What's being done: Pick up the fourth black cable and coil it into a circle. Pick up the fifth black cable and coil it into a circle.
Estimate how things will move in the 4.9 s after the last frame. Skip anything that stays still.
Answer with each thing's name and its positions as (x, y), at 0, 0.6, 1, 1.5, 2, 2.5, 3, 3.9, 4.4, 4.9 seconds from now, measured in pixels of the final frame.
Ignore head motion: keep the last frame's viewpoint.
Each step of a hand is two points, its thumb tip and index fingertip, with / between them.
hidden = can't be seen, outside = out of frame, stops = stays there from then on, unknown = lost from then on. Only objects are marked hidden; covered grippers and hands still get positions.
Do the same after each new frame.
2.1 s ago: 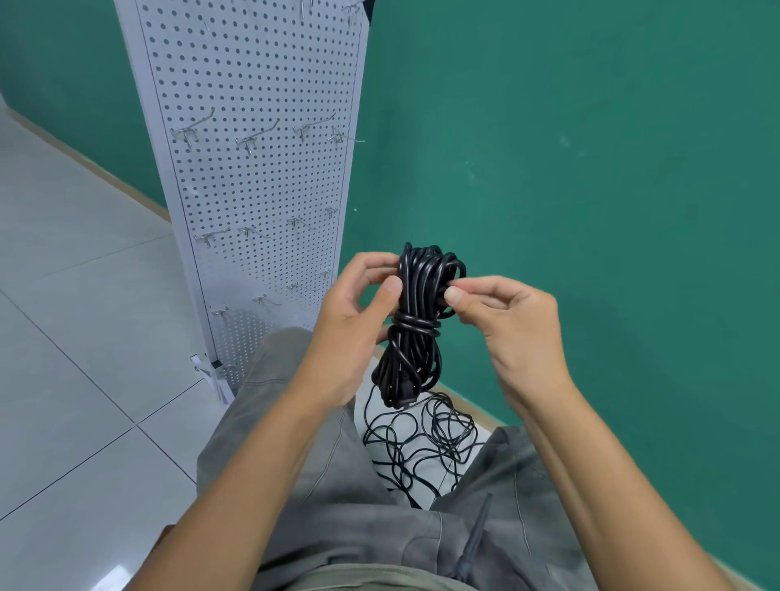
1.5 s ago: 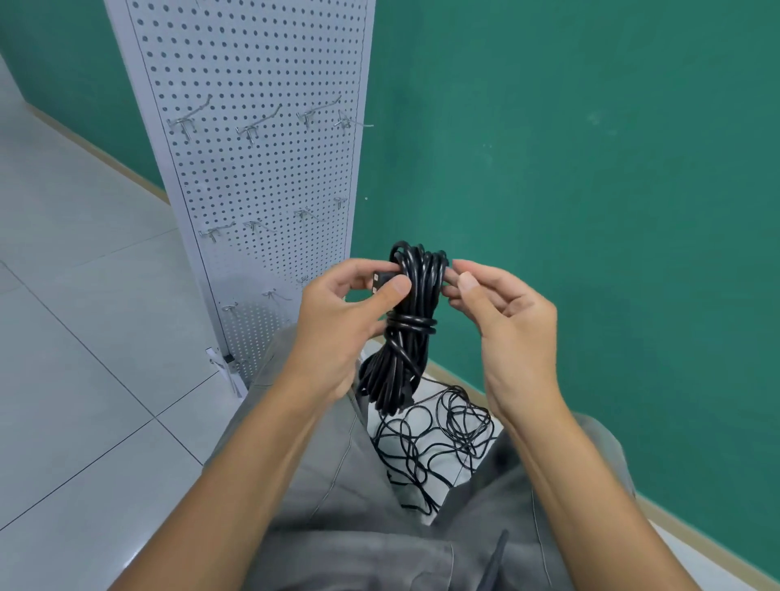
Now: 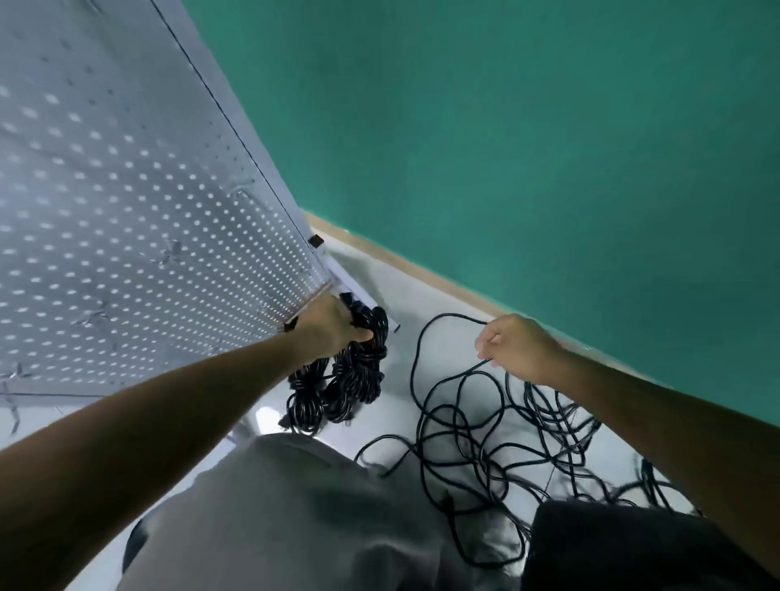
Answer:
black power cable: (364, 353) (386, 364) (392, 370) stops
black power cable: (475, 439) (475, 439) (460, 423) (462, 415) (489, 437) outside hidden hidden hidden hidden
left hand: (371, 333)/(344, 341) (384, 343)/(370, 351) (373, 348)/(362, 350) (392, 350)/(383, 351) (454, 310)/(454, 313) (773, 404)/(735, 435) unknown
right hand: (487, 350)/(482, 358) (417, 379)/(413, 359) (424, 376)/(416, 378) (424, 343)/(416, 360) (548, 308)/(461, 344) unknown

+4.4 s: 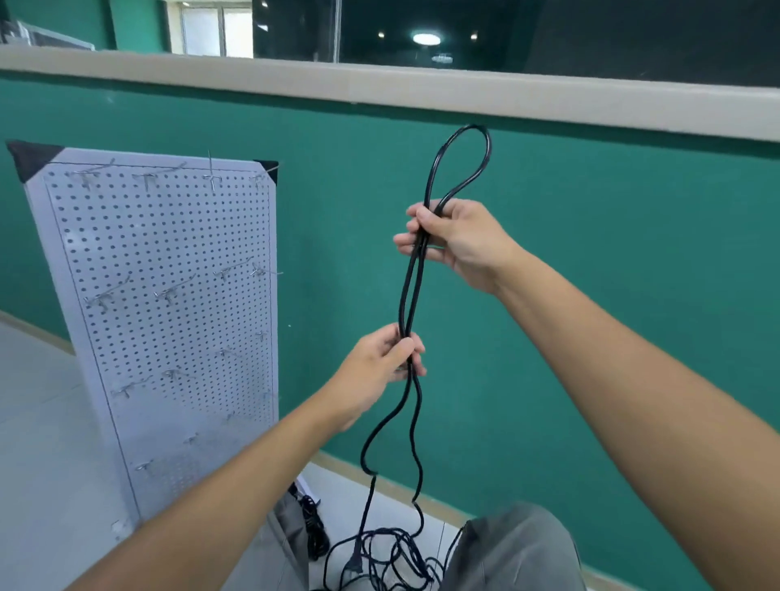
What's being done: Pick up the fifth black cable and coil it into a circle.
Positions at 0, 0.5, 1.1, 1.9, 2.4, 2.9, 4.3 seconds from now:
black power cable: (408, 372) (408, 407) (395, 426) (390, 414) (394, 386) (326, 447) (230, 478)
left hand: (408, 343)/(418, 351) (416, 302)/(417, 311) (384, 406)/(396, 425) (381, 350)/(393, 367) (317, 347)/(342, 364) (324, 415)/(350, 414) (244, 404)/(266, 431)
right hand: (419, 213)/(412, 219) (395, 378)/(388, 382) (420, 350)/(411, 357) (395, 382)/(390, 395) (372, 349)/(373, 373) (337, 403)/(323, 401) (324, 369)/(268, 402)

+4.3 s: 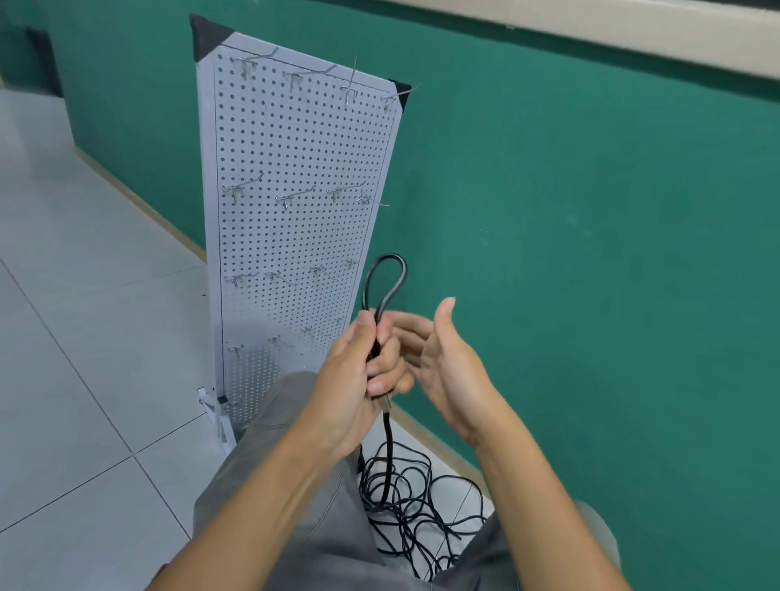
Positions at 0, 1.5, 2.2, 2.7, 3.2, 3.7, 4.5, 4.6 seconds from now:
black power cable: (380, 366) (422, 372) (421, 362) (445, 394) (399, 372) (285, 313) (389, 364) (395, 369)
left hand: (369, 309)/(384, 341) (431, 365)/(435, 401) (424, 366)/(434, 392) (447, 393)/(447, 422) (416, 355)/(410, 396) (289, 291)/(304, 325) (405, 356)/(402, 387) (410, 358)/(410, 390)
right hand: (446, 298)/(378, 317) (430, 369)/(470, 366) (476, 357)/(458, 368) (488, 354)/(478, 350) (459, 354)/(421, 353) (353, 432)/(343, 441) (406, 391)/(426, 382) (409, 388)/(434, 379)

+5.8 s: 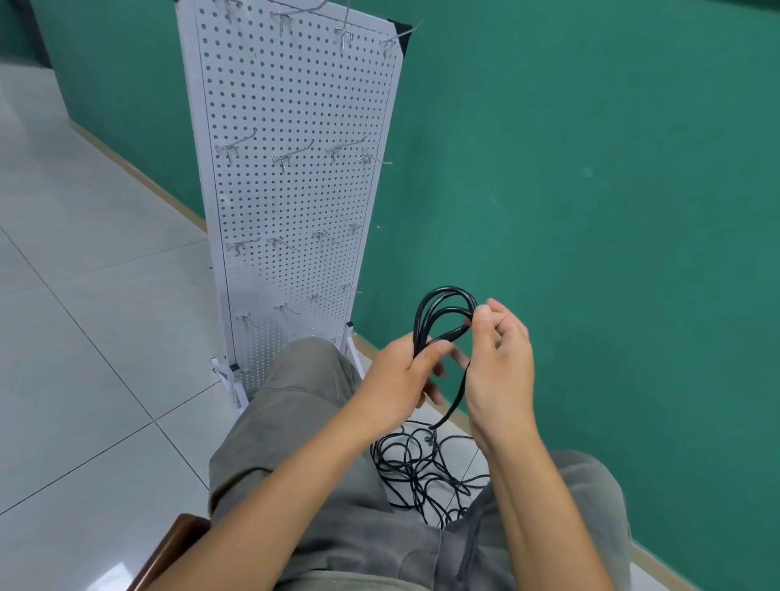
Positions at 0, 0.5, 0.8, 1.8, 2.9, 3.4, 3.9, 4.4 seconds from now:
black power cable: (433, 335) (438, 343) (440, 347) (306, 277) (381, 311) (365, 314) (426, 349) (426, 346)
left hand: (445, 339)/(447, 360) (455, 353)/(457, 347) (456, 344)/(453, 367) (324, 264)/(317, 293) (399, 295)/(393, 326) (416, 334)/(376, 333) (450, 351)/(438, 373) (451, 346)/(448, 368)
right hand: (482, 308)/(462, 329) (474, 276)/(475, 282) (450, 296)/(448, 283) (379, 387)/(367, 405) (430, 347)/(416, 375) (440, 358)/(430, 381) (451, 316)/(435, 330) (438, 291)/(427, 295)

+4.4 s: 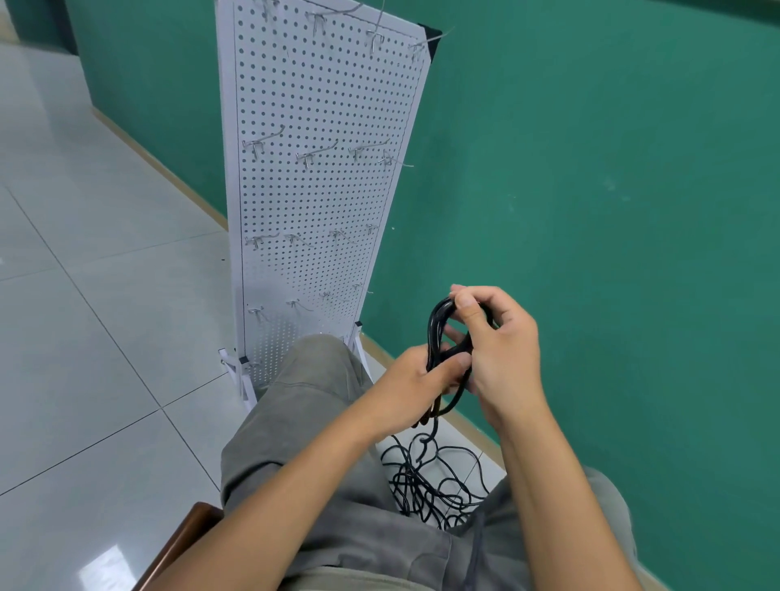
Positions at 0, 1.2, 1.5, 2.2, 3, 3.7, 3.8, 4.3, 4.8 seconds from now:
black power cable: (446, 351) (321, 269) (348, 283) (436, 324) (386, 312) (430, 343) (429, 341) (403, 343) (422, 345)
left hand: (471, 352)/(466, 375) (332, 246)/(334, 284) (363, 265)/(360, 302) (472, 308)/(459, 348) (415, 314)/(397, 336) (452, 351)/(459, 357) (449, 349)/(456, 356) (432, 358)/(423, 368) (444, 355)/(432, 378)
right hand: (461, 297)/(450, 300) (399, 382)/(391, 391) (408, 333)/(404, 360) (458, 316)/(464, 322) (460, 340)/(455, 348) (477, 300)/(464, 316) (474, 296)/(461, 308) (449, 295)/(422, 287) (441, 308)/(437, 317)

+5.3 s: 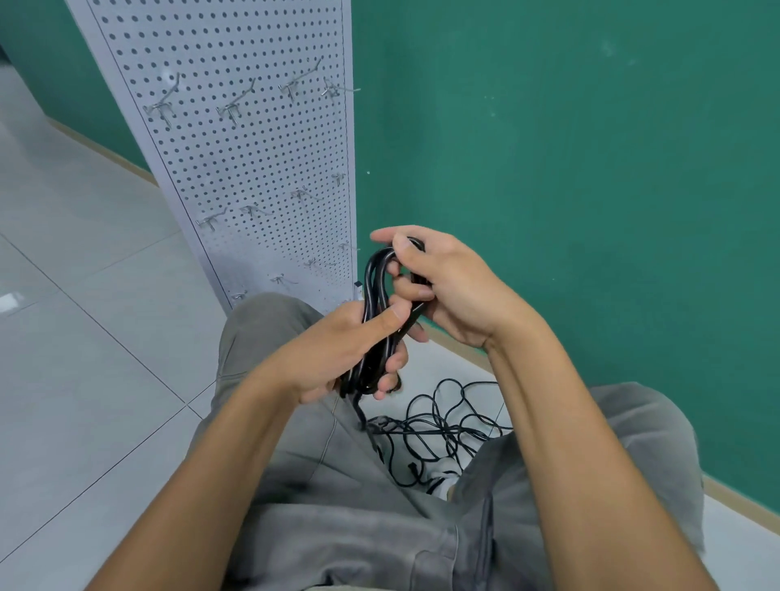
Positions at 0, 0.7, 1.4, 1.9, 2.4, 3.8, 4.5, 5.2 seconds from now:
black power cable: (381, 314) (409, 283) (382, 228) (384, 252) (391, 245) (407, 262) (408, 268) (362, 254)
left hand: (410, 300)/(418, 342) (441, 280)/(429, 310) (396, 220)/(390, 238) (396, 248)/(389, 264) (393, 229)/(403, 259) (423, 263)/(428, 273) (428, 272)/(425, 278) (374, 239)/(376, 263)
right hand: (396, 240)/(375, 240) (407, 203)/(411, 220) (403, 304)/(398, 312) (409, 273)/(405, 267) (395, 251)/(413, 235) (431, 223)/(416, 231) (425, 243)/(404, 260) (408, 318)/(401, 314)

